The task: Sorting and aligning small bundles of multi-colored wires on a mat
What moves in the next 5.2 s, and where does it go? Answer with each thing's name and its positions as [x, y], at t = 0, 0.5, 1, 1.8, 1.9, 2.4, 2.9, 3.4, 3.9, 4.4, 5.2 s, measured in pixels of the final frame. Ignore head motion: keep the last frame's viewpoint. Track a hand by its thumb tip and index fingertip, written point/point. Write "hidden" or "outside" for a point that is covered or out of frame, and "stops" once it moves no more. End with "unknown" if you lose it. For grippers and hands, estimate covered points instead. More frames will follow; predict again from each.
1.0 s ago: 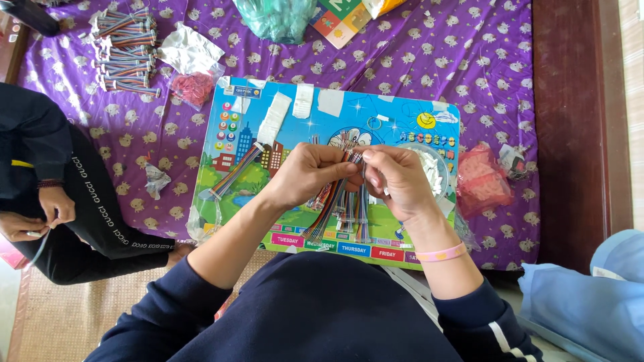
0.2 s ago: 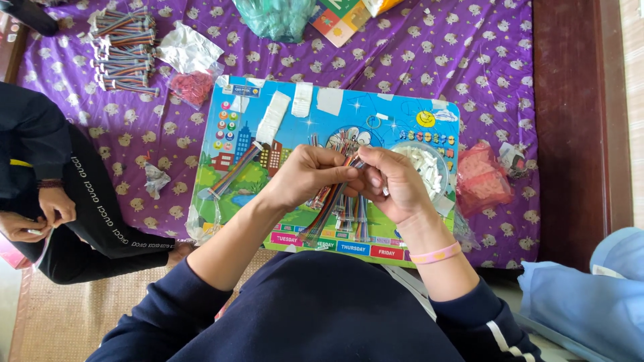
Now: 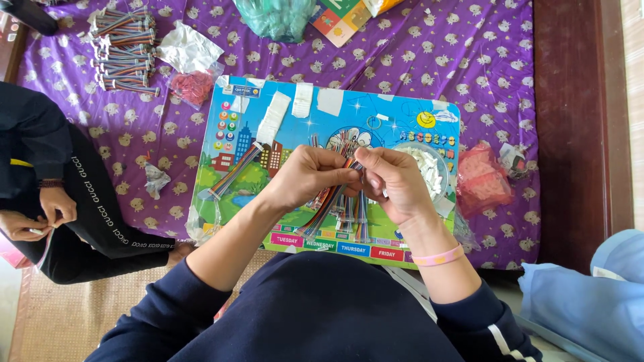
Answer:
multi-colored wire bundle: [326, 202] [326, 191] [321, 206] [311, 188] [305, 198] [311, 213] [309, 203] [302, 208] [299, 204] [299, 201] [299, 197]
handful of small white connectors: [385, 191] [385, 194] [378, 190] [369, 185] [366, 183] [364, 185] [352, 174] [348, 181] stops
left hand: [353, 176]/[352, 184] [349, 159]/[346, 171] [353, 174]/[351, 182] [330, 154]/[337, 161] [334, 167]/[339, 174] [350, 194]/[351, 199] [345, 185]/[346, 190] [344, 200]/[344, 205] [340, 199]/[341, 201] [340, 198]/[340, 199] [336, 194]/[338, 198]
right hand: [365, 148]/[362, 162] [366, 150]/[364, 171] [364, 147]/[362, 173] [371, 163]/[354, 155] [366, 168]/[352, 158] [362, 164]/[343, 157] [354, 182]/[346, 170] [358, 194]/[351, 182] [363, 189]/[357, 177] [364, 188]/[357, 174] [355, 189]/[353, 181]

